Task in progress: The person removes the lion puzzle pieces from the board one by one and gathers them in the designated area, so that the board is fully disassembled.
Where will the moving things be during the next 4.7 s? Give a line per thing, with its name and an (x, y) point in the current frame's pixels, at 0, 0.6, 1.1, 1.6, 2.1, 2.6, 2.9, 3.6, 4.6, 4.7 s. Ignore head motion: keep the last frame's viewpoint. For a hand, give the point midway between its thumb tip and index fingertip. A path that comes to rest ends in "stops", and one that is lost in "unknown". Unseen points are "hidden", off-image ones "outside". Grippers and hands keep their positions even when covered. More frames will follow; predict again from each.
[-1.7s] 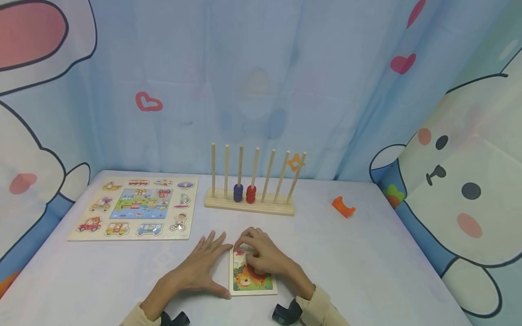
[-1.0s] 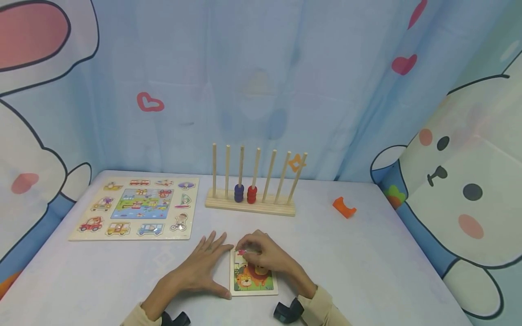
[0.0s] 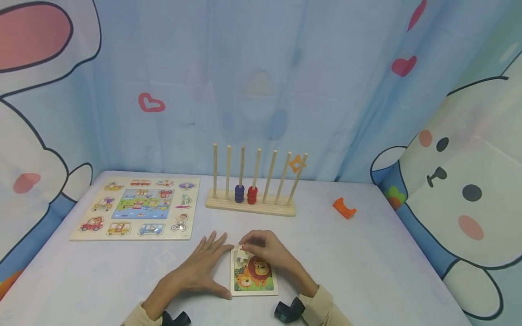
cream jigsaw piece with pink bird: (242, 253) (269, 245) (286, 252) stops
right hand: (257, 243) (282, 236) (296, 241) (296, 244) (295, 245) (289, 239) (269, 247) (262, 257) stops

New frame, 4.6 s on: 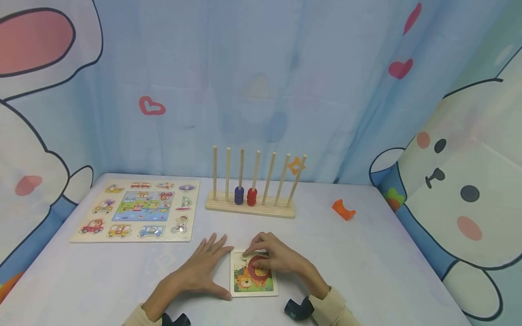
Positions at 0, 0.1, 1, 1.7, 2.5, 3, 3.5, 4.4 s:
cream jigsaw piece with mane edge: (252, 256) (252, 256) (253, 256) (257, 248) (303, 251) stops
right hand: (262, 257) (262, 257) (264, 254) (272, 242) (317, 245) (315, 249) (316, 249) (314, 238)

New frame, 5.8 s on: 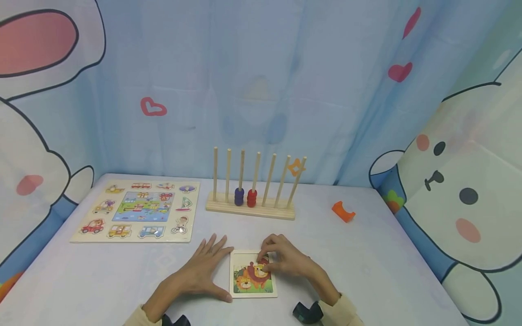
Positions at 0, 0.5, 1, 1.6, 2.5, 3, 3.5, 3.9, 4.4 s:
jigsaw corner piece with lion mane and leaf: (263, 260) (264, 260) (264, 260) (264, 260) (264, 261) (264, 262) (265, 260) (281, 248) (313, 245)
right hand: (274, 263) (274, 265) (274, 265) (275, 262) (275, 260) (281, 264) (281, 258) (296, 243) (327, 241)

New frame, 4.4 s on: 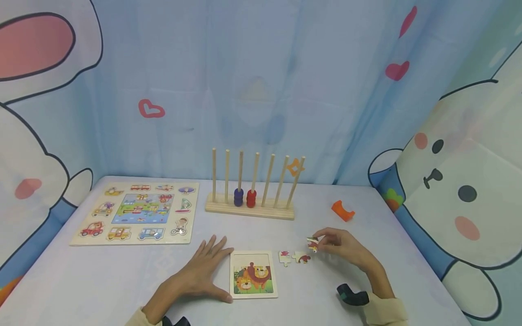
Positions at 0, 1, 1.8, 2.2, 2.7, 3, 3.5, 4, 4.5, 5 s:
jigsaw corner piece with lion mane and leaf: (313, 244) (318, 258) stops
right hand: (327, 240) (333, 252) (318, 242) (268, 251) (261, 266) stops

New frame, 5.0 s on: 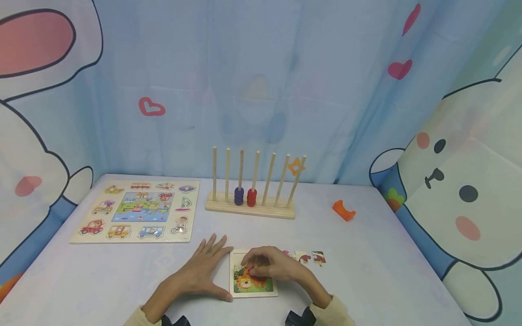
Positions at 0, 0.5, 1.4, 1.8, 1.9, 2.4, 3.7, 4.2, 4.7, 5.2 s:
green and orange jigsaw piece: (241, 272) (240, 271) (261, 256) (287, 263) (290, 268) (289, 273) (289, 272) (289, 273) (289, 273) hidden
right hand: (261, 265) (260, 266) (279, 251) (305, 257) (307, 261) (307, 267) (306, 264) (306, 263) (288, 253) (268, 260)

